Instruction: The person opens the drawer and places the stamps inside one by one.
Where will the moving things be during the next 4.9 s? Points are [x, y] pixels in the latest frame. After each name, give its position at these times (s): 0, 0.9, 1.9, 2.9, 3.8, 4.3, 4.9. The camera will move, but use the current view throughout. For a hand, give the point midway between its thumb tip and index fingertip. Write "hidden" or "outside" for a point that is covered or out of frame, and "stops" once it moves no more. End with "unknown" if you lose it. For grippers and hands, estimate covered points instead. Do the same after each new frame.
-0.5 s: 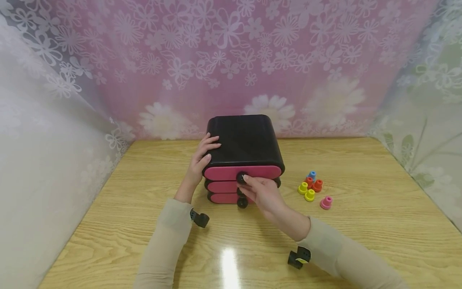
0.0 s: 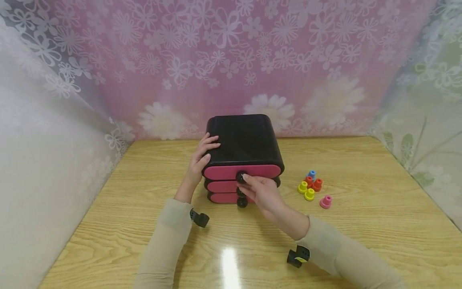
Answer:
pink drawer with black knob: [241, 186] [241, 186] [243, 186] [242, 186] [242, 192] [243, 193] [243, 198]
right hand: [247, 178] [252, 184] [249, 191] [247, 191] [247, 196] [248, 204] [248, 216]

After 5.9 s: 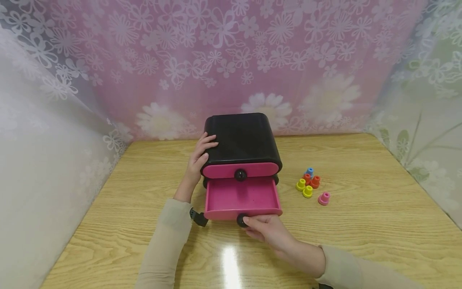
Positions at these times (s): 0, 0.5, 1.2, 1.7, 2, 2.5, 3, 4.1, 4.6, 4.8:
right hand: [248, 220] [247, 222] [248, 224] [251, 235] [256, 229] [276, 207] [292, 196] [327, 181] [326, 194] [325, 196]

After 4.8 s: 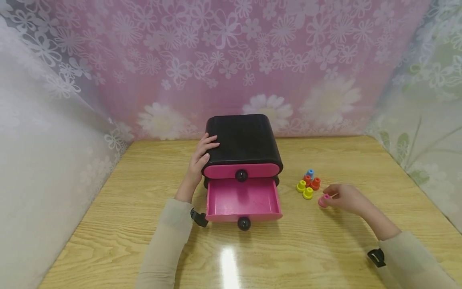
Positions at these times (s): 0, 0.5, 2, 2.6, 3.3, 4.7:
pink stamp: [324, 201] [324, 202] [252, 200] [229, 202] [221, 205] [218, 204]
right hand: [326, 198] [329, 200] [257, 201] [233, 202] [224, 205] [221, 202]

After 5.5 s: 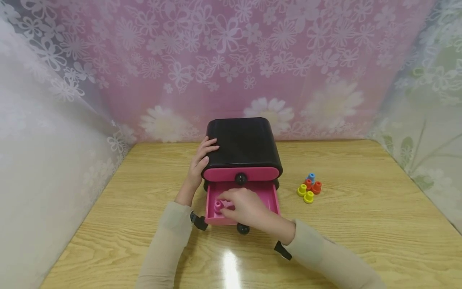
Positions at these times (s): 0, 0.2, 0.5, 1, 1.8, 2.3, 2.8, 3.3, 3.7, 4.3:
blue stamp: [311, 177] [311, 177] [311, 177] [311, 177] [311, 177] [311, 177] [310, 177] [310, 177] [310, 175] [305, 170]
right hand: [224, 206] [230, 206] [243, 205] [295, 184] [317, 170] [313, 175] [315, 176] [315, 178] [316, 174] [313, 170]

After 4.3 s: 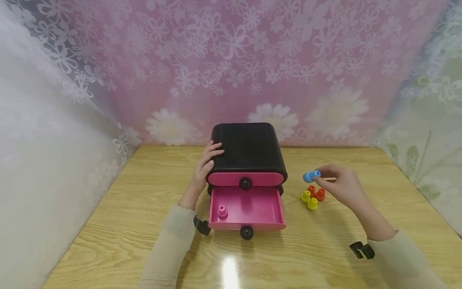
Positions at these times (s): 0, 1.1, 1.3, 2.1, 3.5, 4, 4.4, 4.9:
blue stamp: [311, 176] [260, 200] [255, 204] [246, 210] stops
right hand: [317, 176] [266, 201] [260, 205] [250, 211] [253, 209] [277, 199] [305, 185] [322, 179]

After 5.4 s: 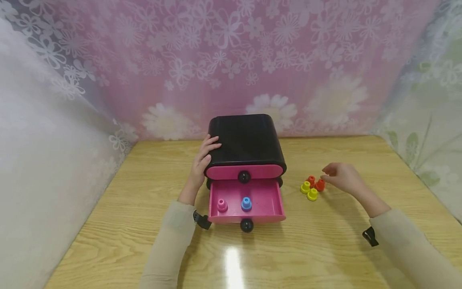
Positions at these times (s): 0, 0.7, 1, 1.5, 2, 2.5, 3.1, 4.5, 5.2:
red stamp: [320, 185] [320, 185] [320, 186] [321, 185] [322, 178] [312, 179] [285, 189] [266, 202] [265, 202]
right hand: [326, 175] [325, 181] [324, 182] [325, 182] [328, 176] [319, 176] [291, 188] [269, 202] [268, 202]

